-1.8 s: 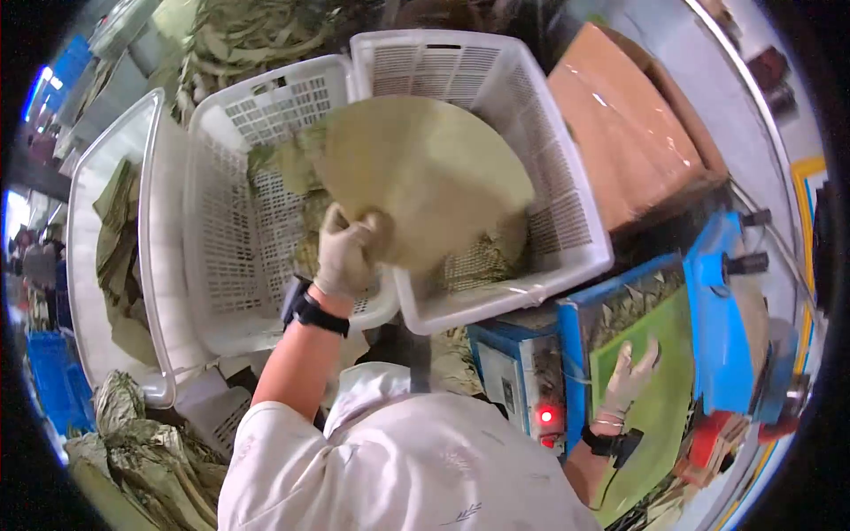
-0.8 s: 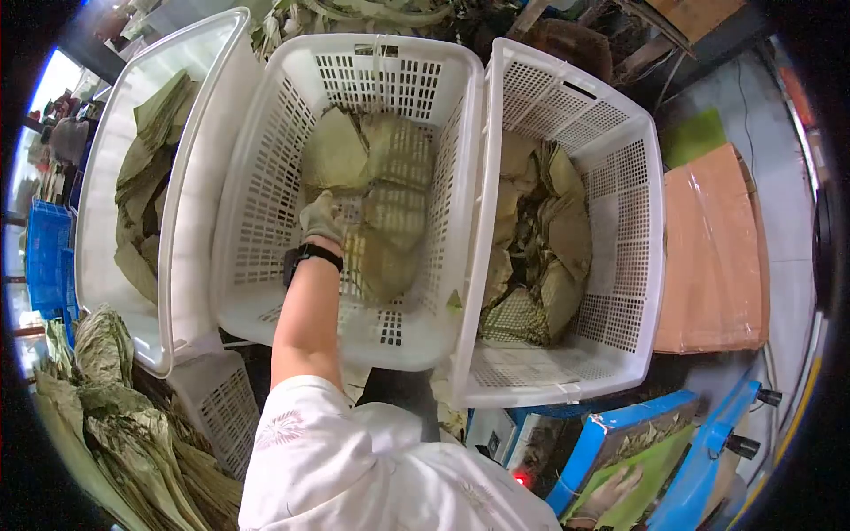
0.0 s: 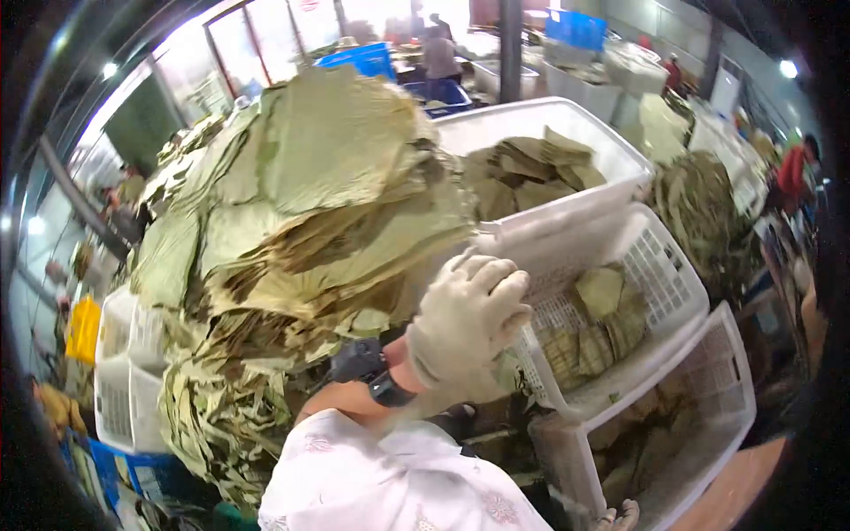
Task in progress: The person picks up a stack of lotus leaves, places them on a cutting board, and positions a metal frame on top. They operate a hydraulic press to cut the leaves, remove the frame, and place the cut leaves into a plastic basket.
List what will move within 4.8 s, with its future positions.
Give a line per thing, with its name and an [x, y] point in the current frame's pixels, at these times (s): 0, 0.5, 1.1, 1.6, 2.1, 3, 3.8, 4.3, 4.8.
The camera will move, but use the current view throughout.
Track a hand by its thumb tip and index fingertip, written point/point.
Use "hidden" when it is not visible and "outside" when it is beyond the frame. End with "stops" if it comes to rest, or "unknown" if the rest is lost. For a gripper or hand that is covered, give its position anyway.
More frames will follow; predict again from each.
stack of whole dried lotus leaves: hidden hidden hidden [397, 121] [397, 121] [397, 121] [398, 134] [405, 121] [400, 89]
pale green dried lotus leaf: [339, 139] [339, 139] [321, 115] [316, 140] [291, 103] [276, 99] [276, 99] [276, 99] hidden
left hand: [526, 310]/[525, 282] [367, 71]/[337, 72] [407, 117]/[396, 114] [340, 26]/[333, 21] [380, 55]/[375, 52] [362, 100]/[356, 85] [364, 100]/[364, 84] [368, 92]/[380, 82] [330, 50]/[331, 35]
right hand: [615, 511]/[631, 500] [590, 481]/[606, 471] [569, 461]/[582, 457] [557, 431]/[568, 424] [552, 409]/[563, 403] [531, 342]/[538, 334] [523, 297]/[527, 291] [514, 296]/[516, 291] [513, 291]/[517, 286]

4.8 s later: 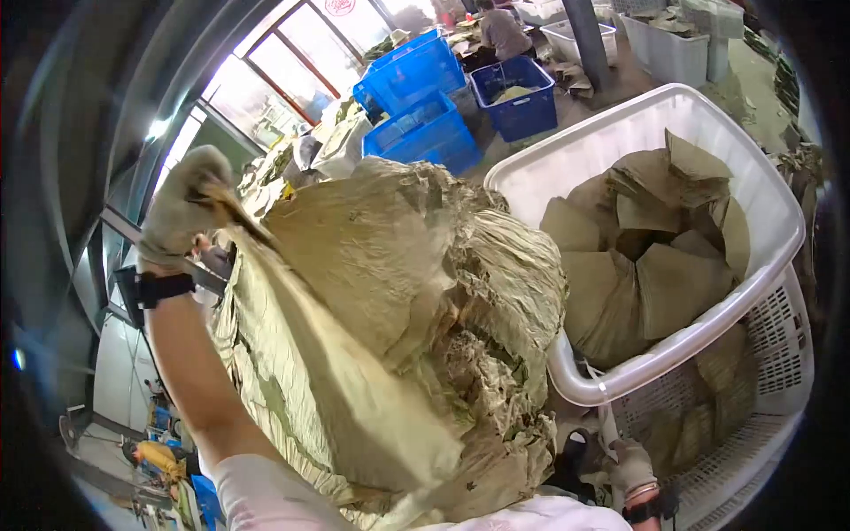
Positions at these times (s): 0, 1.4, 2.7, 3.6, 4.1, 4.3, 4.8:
stack of whole dried lotus leaves: [359, 345] [356, 276] [348, 278] [399, 286] outside hidden hidden
left hand: [232, 215]/[222, 181] [298, 223]/[305, 188] [300, 236]/[294, 214] [286, 253]/[281, 230] [120, 153]/[99, 101] unknown
right hand: [601, 463]/[612, 447] [606, 461]/[614, 449] [610, 457]/[616, 443] [594, 459]/[608, 439] [593, 503]/[611, 486] [589, 513]/[607, 497] outside

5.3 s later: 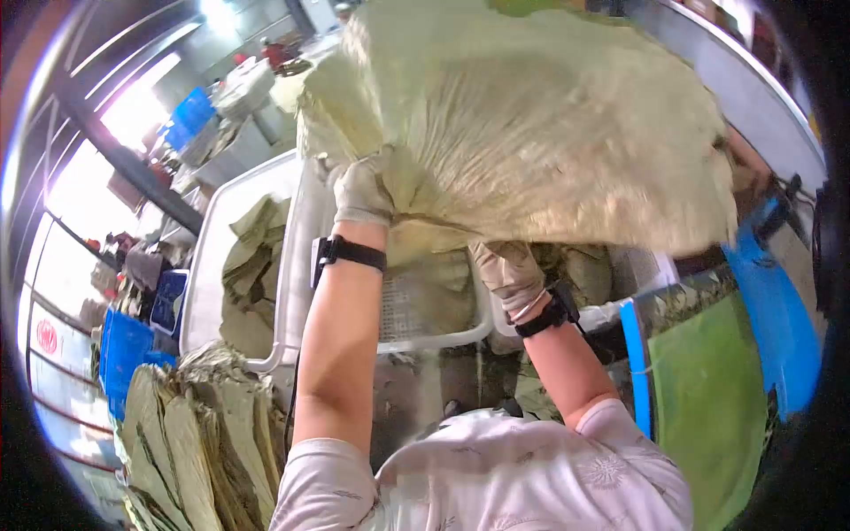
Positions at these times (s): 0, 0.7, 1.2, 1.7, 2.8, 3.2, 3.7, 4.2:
stack of whole dried lotus leaves: [525, 133] [665, 99] [722, 107] [785, 269] [742, 439] hidden [711, 447] [724, 443]
left hand: [387, 151]/[391, 141] [591, 153]/[569, 112] [615, 195]/[627, 179] [662, 324]/[679, 303] [656, 404]/[664, 402] [664, 450]/[670, 446] [663, 445]/[671, 444] [679, 470]/[691, 461]
right hand: [480, 235]/[482, 211] [696, 219]/[692, 196] [751, 320]/[752, 270] [746, 449]/[759, 406] outside/[681, 509] unknown

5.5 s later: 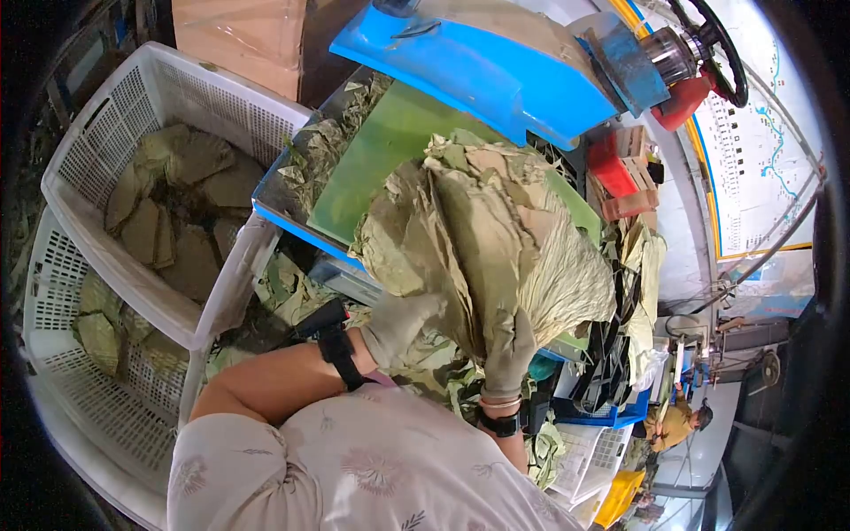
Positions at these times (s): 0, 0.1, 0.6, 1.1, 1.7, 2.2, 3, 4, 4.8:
stack of whole dried lotus leaves: [489, 239] [491, 241] [489, 247] [486, 246] [489, 248] [496, 244] [555, 251] [545, 270] [623, 301]
olive dried lotus leaf piece: hidden hidden hidden hidden [441, 253] [452, 253] [466, 243] [421, 216] [448, 234]
left hand: [439, 307]/[451, 302] [439, 306]/[456, 301] [443, 311]/[459, 308] [431, 319]/[443, 307] [430, 309]/[435, 301] [423, 317]/[428, 310] [462, 326]/[464, 311] [434, 305]/[445, 284] [438, 346]/[459, 334]
right hand: [503, 318]/[506, 311] [484, 319]/[502, 306] [498, 315]/[503, 305] [485, 312]/[500, 298] [507, 315]/[514, 304] [531, 315]/[532, 304] [583, 334]/[587, 319] [634, 368]/[628, 345] [650, 409]/[656, 381]

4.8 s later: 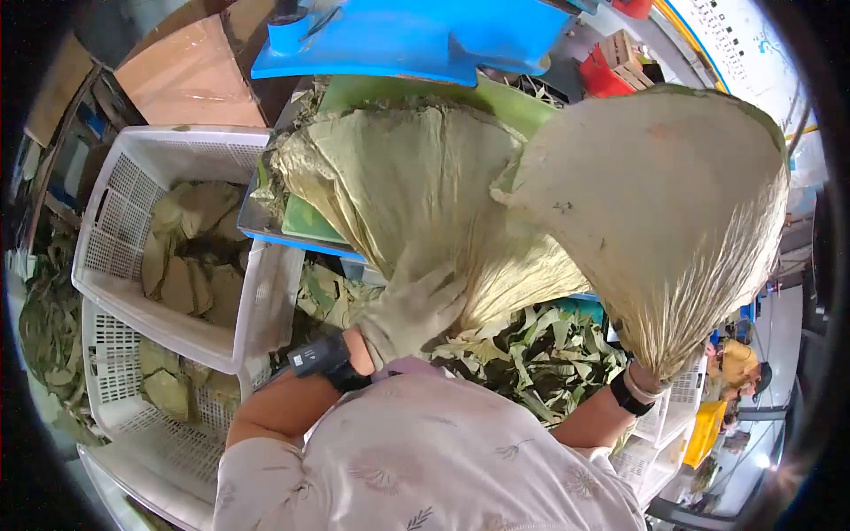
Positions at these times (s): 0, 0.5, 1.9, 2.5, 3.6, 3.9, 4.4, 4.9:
stack of whole dried lotus leaves: [637, 219] [541, 171] [468, 219] [453, 211] [430, 220] [429, 225] [465, 232] [463, 229]
olive dried lotus leaf piece: [418, 199] [241, 235] hidden hidden hidden hidden hidden hidden
left hand: [441, 317]/[460, 299] [216, 286]/[190, 251] [466, 322]/[480, 306] [403, 252]/[406, 247] [335, 264]/[292, 249] [328, 275]/[327, 253] [335, 272]/[346, 255] [311, 289]/[313, 266]
right hand: [704, 344]/[703, 309] [689, 315]/[678, 275] [526, 298]/[515, 287] [520, 294]/[510, 283] [521, 298]/[508, 283] [525, 311]/[509, 300] [543, 304]/[530, 296] [569, 308]/[558, 298]

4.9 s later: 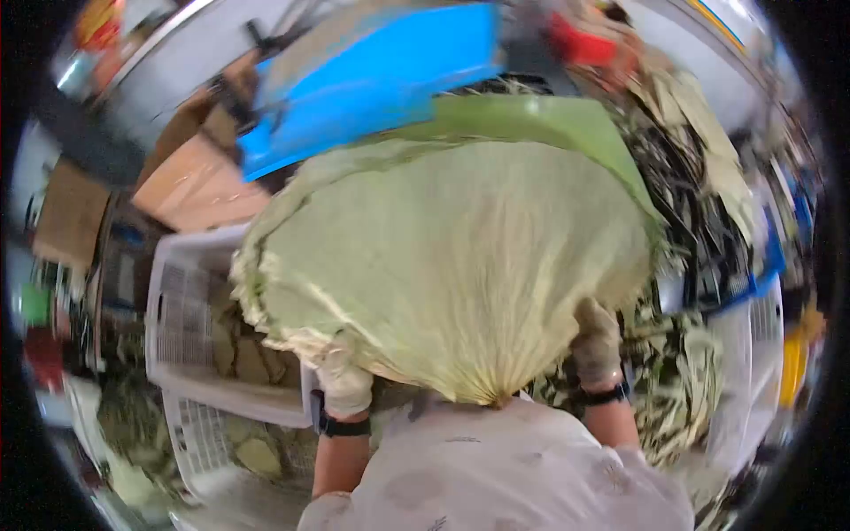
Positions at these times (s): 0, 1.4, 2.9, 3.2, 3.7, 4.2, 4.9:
stack of whole dried lotus leaves: [458, 259] [491, 224] [490, 211] [492, 214] [505, 213] [502, 199] [505, 192]
left hand: [342, 346]/[340, 326] [390, 260]/[332, 236] [382, 233]/[358, 200] [369, 228]/[356, 208] [380, 251]/[393, 238] [388, 278]/[395, 240] [421, 256]/[411, 222]
right hand: [591, 302]/[578, 294] [620, 235]/[622, 229] [612, 223]/[616, 213] [612, 224]/[615, 215] [619, 216]/[614, 217] [620, 208]/[616, 205] [624, 196]/[623, 199]

